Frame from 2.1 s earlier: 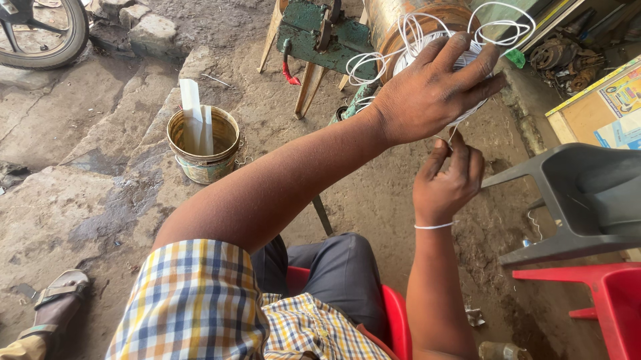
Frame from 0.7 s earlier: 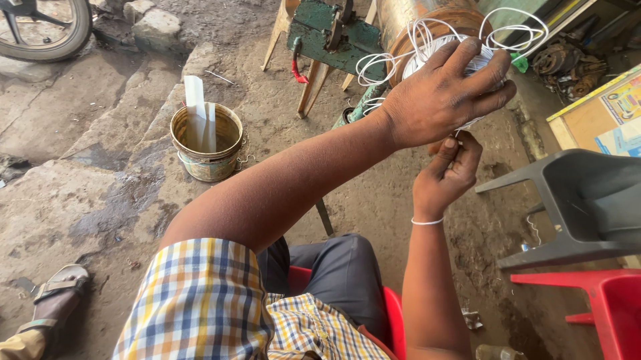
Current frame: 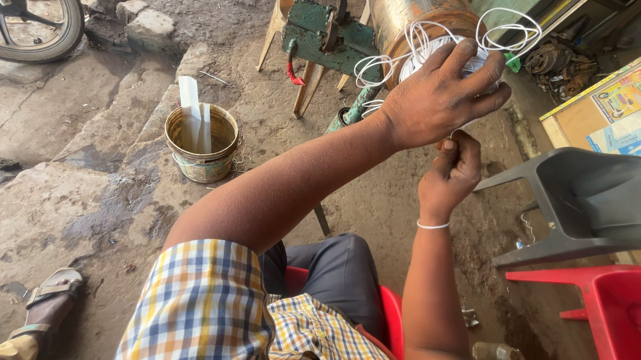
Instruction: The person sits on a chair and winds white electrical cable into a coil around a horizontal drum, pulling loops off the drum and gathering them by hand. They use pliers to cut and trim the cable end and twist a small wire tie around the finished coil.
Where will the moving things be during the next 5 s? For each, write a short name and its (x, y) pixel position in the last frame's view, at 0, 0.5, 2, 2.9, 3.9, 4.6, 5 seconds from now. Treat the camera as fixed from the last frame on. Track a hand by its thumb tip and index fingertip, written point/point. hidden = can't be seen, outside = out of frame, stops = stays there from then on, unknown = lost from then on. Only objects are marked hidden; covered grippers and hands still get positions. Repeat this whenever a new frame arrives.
white cable coil with loose ends: (441, 55) (444, 57) (451, 81) stops
red-handled pliers: hidden hidden hidden hidden (425, 237) (413, 190) (411, 191)
small red cable tip: hidden hidden (442, 160) (422, 168) (403, 168) (399, 170) (399, 173)
left hand: (468, 106)/(508, 84) (471, 109)/(507, 84) (443, 179)/(424, 155) (422, 172)/(424, 164) (400, 175)/(401, 164) (389, 173)/(393, 166) (387, 173)/(392, 170)
right hand: (452, 135)/(449, 132) (446, 132)/(456, 119) (448, 137)/(446, 134) (473, 226)/(469, 231) (424, 256)/(406, 233) (409, 219)/(405, 193) (402, 219)/(402, 193)

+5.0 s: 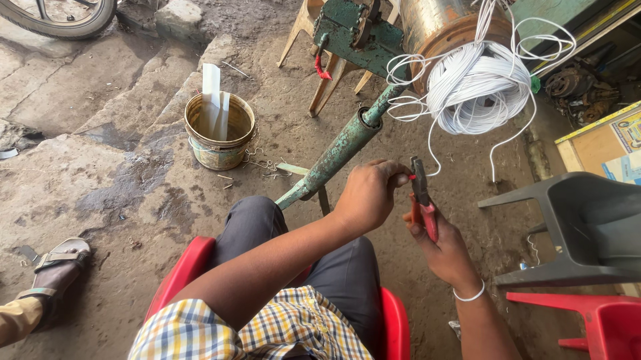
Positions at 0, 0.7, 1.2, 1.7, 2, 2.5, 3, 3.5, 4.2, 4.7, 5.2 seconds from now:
white cable coil with loose ends: (478, 88) (477, 89) (503, 98) stops
red-handled pliers: (422, 197) (416, 198) (430, 211) (407, 317) (386, 346) (348, 307) hidden hidden hidden hidden hidden
orange-handled scissors: hidden hidden hidden hidden hidden hidden hidden (412, 342) (446, 260) (397, 275) (460, 277)
left hand: (400, 176)/(406, 173) (399, 171)/(402, 184) (370, 197)/(378, 195) (365, 230)/(374, 227) (386, 322)/(397, 313) (361, 281)/(363, 245) (298, 264)/(303, 247) (312, 266)/(309, 261) (388, 250)/(395, 231) (432, 258)/(433, 252) (484, 165)/(481, 166)
right hand: (409, 224)/(412, 199) (406, 223)/(398, 210) (423, 242)/(419, 211) (403, 340)/(394, 320) outside/(376, 347) (359, 338)/(369, 303) (372, 356)/(371, 332) outside (455, 267)/(447, 246) (419, 257)/(420, 244) (481, 262)/(481, 254)

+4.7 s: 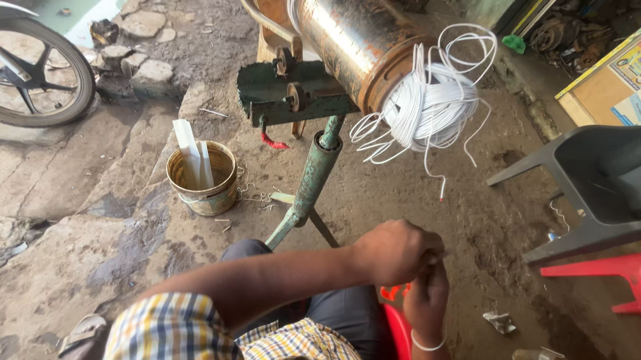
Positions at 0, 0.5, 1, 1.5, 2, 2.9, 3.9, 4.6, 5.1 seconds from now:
white cable coil with loose ends: (431, 105) (431, 105) (402, 90) (373, 78) (367, 75) (380, 80) (364, 88) stops
orange-handled scissors: (401, 287) (467, 275) (510, 202) (499, 157) (497, 153) (493, 254) hidden (450, 237) (392, 211)
left hand: (429, 264)/(430, 257) (461, 156)/(459, 157) (446, 160)/(443, 149) (426, 153)/(432, 140) (425, 153)/(429, 139) (413, 156)/(415, 155) (389, 163)/(393, 153) (390, 162)/(395, 157) (403, 157)/(406, 151)
right hand: (421, 262)/(419, 249) (485, 255)/(484, 246) (468, 179)/(473, 179) (411, 171)/(440, 159) (406, 168)/(428, 149) (449, 257)/(451, 259) (407, 179)/(409, 184) (460, 232)/(448, 230) (429, 202)/(425, 161)

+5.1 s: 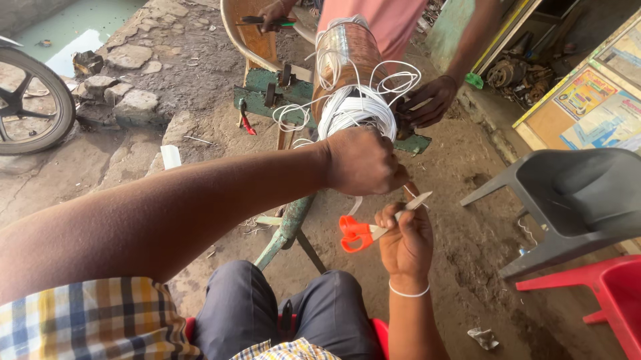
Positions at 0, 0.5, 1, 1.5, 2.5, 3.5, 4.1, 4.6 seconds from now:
white cable coil with loose ends: (358, 112) (356, 113) (361, 123) (365, 123) (366, 125) (368, 118) stops
orange-handled scissors: (379, 226) (374, 223) (383, 223) (420, 238) (400, 218) (392, 217) (423, 247) (405, 224)
left hand: (386, 176)/(389, 170) (386, 175)/(386, 169) (406, 199)/(406, 184) (395, 197)/(397, 189) (396, 213)/(400, 201) (411, 197)/(422, 191) (400, 206)/(397, 201) (396, 207)/(403, 204)
right hand: (412, 215)/(406, 179) (413, 205)/(405, 198) (417, 197)/(414, 192) (457, 208)/(460, 191) (418, 218)/(419, 209) (433, 218)/(428, 194) (438, 227)/(448, 211) (413, 217)/(424, 212)

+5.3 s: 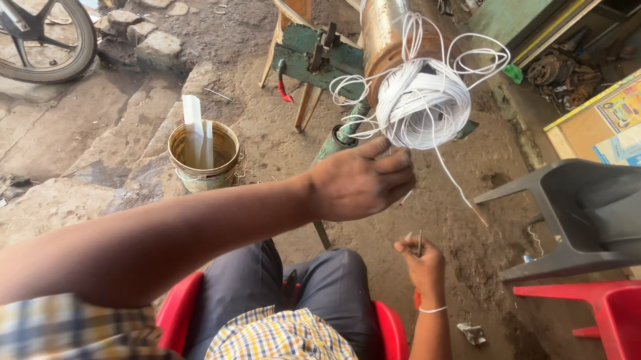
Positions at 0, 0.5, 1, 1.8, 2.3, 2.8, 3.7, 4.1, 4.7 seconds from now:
white cable coil with loose ends: (423, 104) (424, 105) (419, 105) (419, 104) (418, 104) (429, 110) (409, 106) (408, 105) (414, 107)
orange-handled scissors: (418, 270) (405, 231) (415, 233) (454, 195) (460, 205) (429, 205) (381, 206) (374, 208) (389, 234)
left hand: (389, 192)/(406, 175) (396, 197)/(396, 186) (391, 185)/(389, 182) (395, 181)/(397, 186) (392, 178)/(399, 191) (392, 188)/(390, 182) (382, 186)/(385, 176) (387, 185)/(391, 179) (393, 178)/(388, 172)
right hand: (396, 244)/(404, 242) (402, 202)/(408, 193) (426, 205)/(416, 197) (387, 192)/(404, 190) (392, 196)/(406, 196) (413, 220)/(416, 214) (392, 194)/(398, 201) (404, 200)/(398, 202) (407, 231)/(396, 209)

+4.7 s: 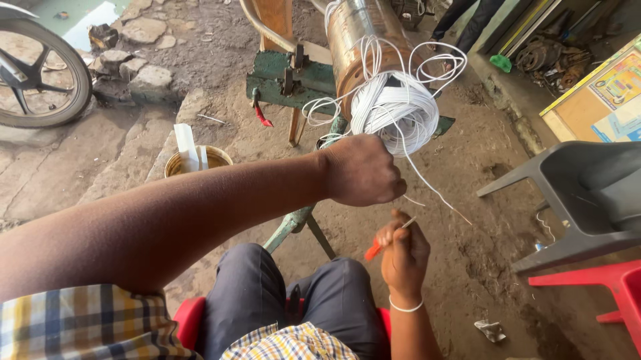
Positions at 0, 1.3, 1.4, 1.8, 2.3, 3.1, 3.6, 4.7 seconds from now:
white cable coil with loose ends: (394, 112) (397, 114) (397, 114) (393, 114) (411, 111) (428, 106) (430, 106) (442, 106)
orange-handled scissors: (387, 239) (371, 223) (380, 224) (394, 240) (401, 251) (401, 257) (400, 260) (424, 261)
left hand: (382, 183)/(376, 178) (389, 190)/(393, 185) (392, 189)/(390, 185) (382, 190)/(378, 184) (391, 203)/(394, 196) (401, 213)/(404, 201) (398, 202)/(393, 205) (423, 239)/(435, 217)
right hand: (403, 234)/(391, 213) (409, 211)/(404, 208) (418, 218)/(412, 213) (411, 219)/(417, 200) (421, 220)/(414, 221) (427, 221)/(422, 225) (429, 226)/(424, 228) (452, 233)/(447, 231)

